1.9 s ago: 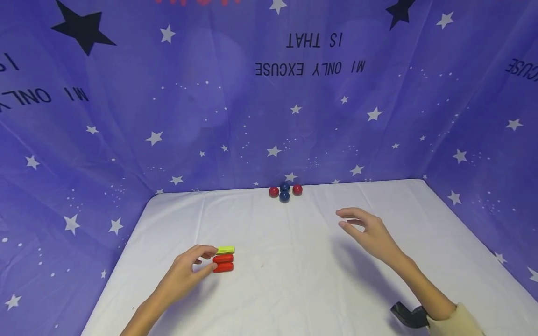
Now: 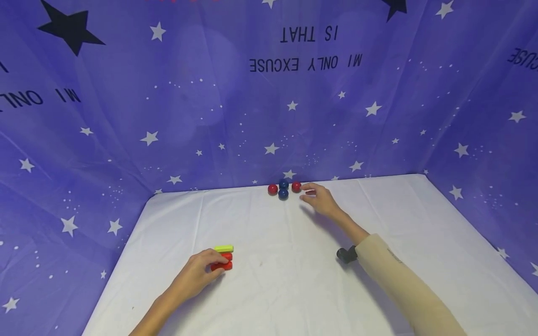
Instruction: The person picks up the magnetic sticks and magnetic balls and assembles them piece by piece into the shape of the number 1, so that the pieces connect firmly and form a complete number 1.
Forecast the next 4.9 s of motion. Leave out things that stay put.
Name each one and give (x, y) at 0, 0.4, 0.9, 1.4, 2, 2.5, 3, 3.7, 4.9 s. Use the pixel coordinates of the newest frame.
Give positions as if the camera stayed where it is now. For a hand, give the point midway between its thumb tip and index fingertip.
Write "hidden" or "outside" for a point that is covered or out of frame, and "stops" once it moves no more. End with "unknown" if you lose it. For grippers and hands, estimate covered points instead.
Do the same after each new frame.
red magnetic stick: (223, 266) (222, 266) (222, 266) (224, 266) (231, 260) (251, 249) (270, 242) (287, 233) (309, 214)
red magnetic ball: (296, 187) (296, 187) (296, 186) (296, 185) (297, 185) (298, 186) (299, 187) (300, 188) (307, 192)
left hand: (224, 269) (224, 268) (224, 269) (225, 270) (233, 262) (252, 252) (270, 244) (287, 231) (309, 213)

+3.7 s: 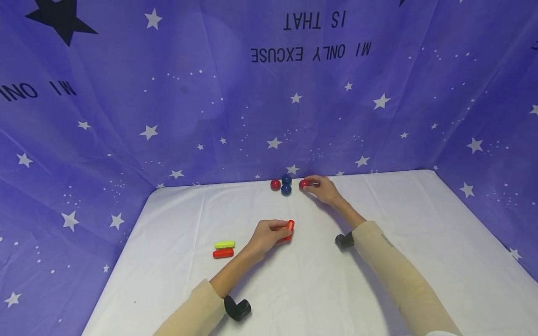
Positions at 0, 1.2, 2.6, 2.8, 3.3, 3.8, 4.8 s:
red magnetic stick: (290, 231) (312, 211) (315, 206) stops
red magnetic ball: (303, 185) (310, 189) (312, 194) stops
left hand: (290, 229) (313, 210) (316, 206) (315, 208) (295, 196) (284, 192) (285, 189)
right hand: (304, 184) (310, 188) (311, 193) stops

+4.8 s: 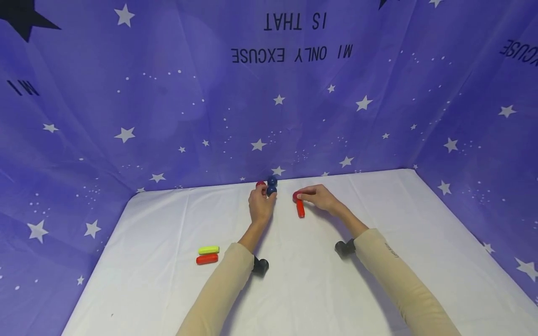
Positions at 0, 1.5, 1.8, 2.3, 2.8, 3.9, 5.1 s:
blue magnetic ball: (272, 190) (298, 216) (302, 221) stops
left hand: (270, 191) (296, 217) (301, 222) (302, 222) (303, 222) (304, 222) (212, 248)
right hand: (296, 196) (296, 197) (297, 196) (296, 196) (299, 193) (305, 221) (304, 221)

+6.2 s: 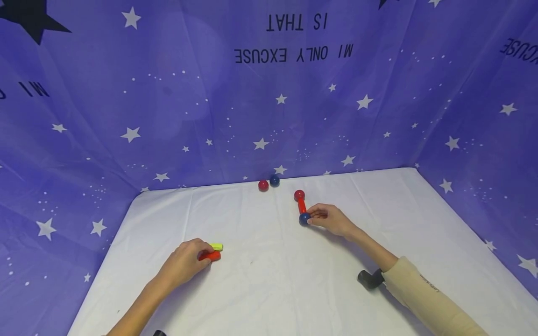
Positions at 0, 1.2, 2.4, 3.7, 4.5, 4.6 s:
red magnetic stick: (211, 256) (279, 238) (307, 232) stops
left hand: (210, 258) (278, 237) (306, 233) stops

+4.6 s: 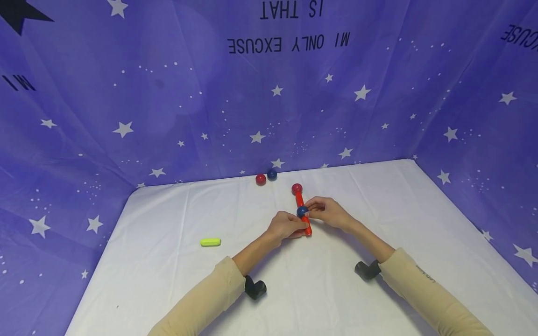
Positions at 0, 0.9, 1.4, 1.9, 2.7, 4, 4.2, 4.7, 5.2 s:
red magnetic ball: (261, 179) (261, 179) (261, 179) (260, 179) (267, 184) (309, 239) stops
left hand: (306, 228) (301, 227) (271, 196) (258, 179) (266, 183) (309, 242) stops

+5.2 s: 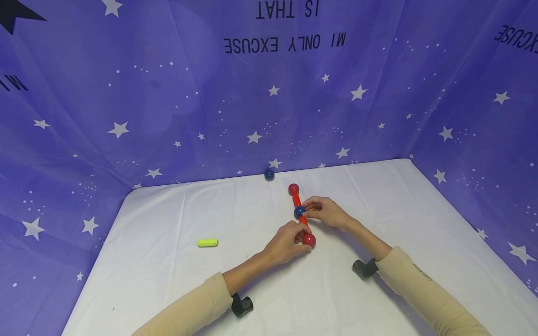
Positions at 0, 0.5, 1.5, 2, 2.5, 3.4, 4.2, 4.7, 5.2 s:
yellow magnetic stick: (208, 243) (208, 243) (206, 243) (206, 242) (219, 239) (292, 254) (311, 255) stops
left hand: (310, 244) (310, 242) (239, 234) (206, 246) (219, 242) (294, 259) (313, 261) stops

